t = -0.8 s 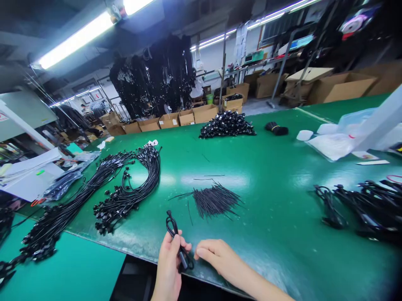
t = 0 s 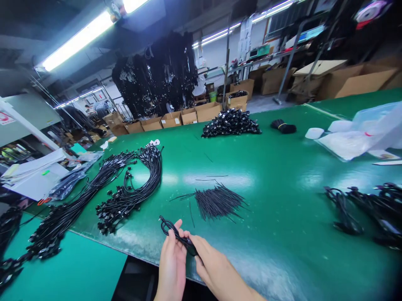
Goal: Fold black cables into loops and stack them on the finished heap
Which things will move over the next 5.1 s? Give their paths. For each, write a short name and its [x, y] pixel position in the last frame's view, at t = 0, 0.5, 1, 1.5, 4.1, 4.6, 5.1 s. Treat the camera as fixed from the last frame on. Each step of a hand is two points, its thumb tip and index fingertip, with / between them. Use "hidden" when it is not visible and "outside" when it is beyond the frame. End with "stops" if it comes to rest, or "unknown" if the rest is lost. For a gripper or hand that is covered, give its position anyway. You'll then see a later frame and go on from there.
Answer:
black cable: [180, 237] [178, 239] [178, 241] [180, 243] [219, 254] outside hidden
left hand: [173, 230]/[179, 222] [171, 230]/[175, 227] [165, 231]/[179, 232] [168, 232]/[178, 234] [193, 254]/[188, 238] unknown
right hand: [201, 258]/[185, 238] [193, 261]/[185, 236] [192, 251]/[184, 247] [197, 253]/[184, 249] [225, 255]/[219, 247] outside [276, 196]/[272, 193]

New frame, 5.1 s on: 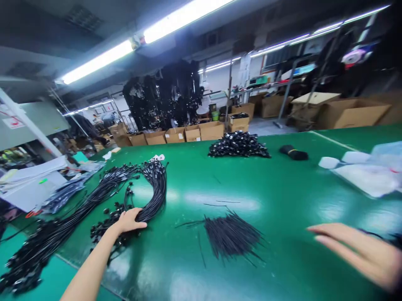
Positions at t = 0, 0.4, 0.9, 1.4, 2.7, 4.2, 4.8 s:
bundle of loose black cables: [148, 213] [142, 213] [140, 209] [152, 207] [150, 214] [169, 190] [169, 190]
left hand: [144, 224]/[142, 209] [137, 209]/[135, 207] [130, 214]/[123, 214] [134, 227]/[135, 210] [149, 218]/[147, 208] unknown
right hand: [306, 239]/[300, 235] [160, 238]/[155, 216] [139, 215]/[146, 203] [159, 211]/[158, 199] [163, 240]/[158, 243] [158, 171]/[161, 169] [170, 175]/[172, 175]

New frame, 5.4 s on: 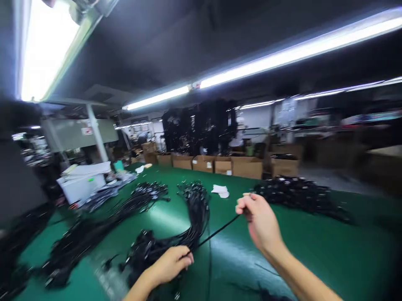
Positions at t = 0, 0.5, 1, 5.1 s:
black cable: [214, 234] [180, 282] outside outside
left hand: [193, 260]/[197, 262] [160, 268]/[165, 271] outside unknown

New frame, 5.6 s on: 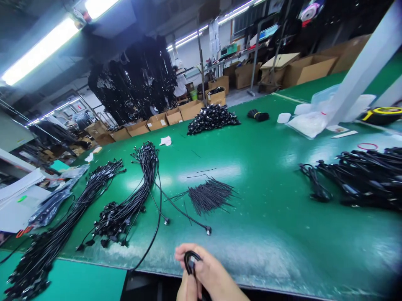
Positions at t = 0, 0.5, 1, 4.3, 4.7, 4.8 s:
black cable: [192, 268] [207, 273] [195, 275] hidden [178, 261] [181, 261]
black twist tie: [187, 213] [187, 213] [187, 213] [186, 212] [184, 233] [192, 237]
right hand: [197, 256]/[185, 256] [190, 237]/[191, 249] [199, 251]/[192, 240] [189, 233]/[191, 228] [196, 239]/[193, 241] [198, 241]/[196, 242]

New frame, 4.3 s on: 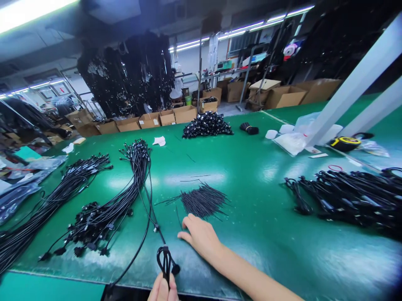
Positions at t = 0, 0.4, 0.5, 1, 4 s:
black cable: hidden [170, 274] [174, 273] [164, 277] [198, 269]
black twist tie: [179, 217] [176, 241] [186, 245] [176, 249] hidden
right hand: [181, 240]/[183, 235] [188, 247]/[185, 250] [190, 250]/[188, 252] [186, 252]/[185, 253] [203, 268]/[219, 293]

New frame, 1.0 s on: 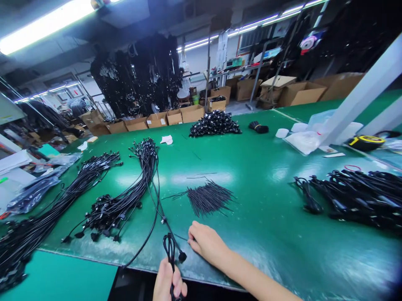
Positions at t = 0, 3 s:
black cable: [171, 262] [203, 255]
left hand: [170, 262]/[177, 260] [203, 257]/[200, 236]
right hand: [192, 243]/[191, 243] [208, 254]/[223, 277]

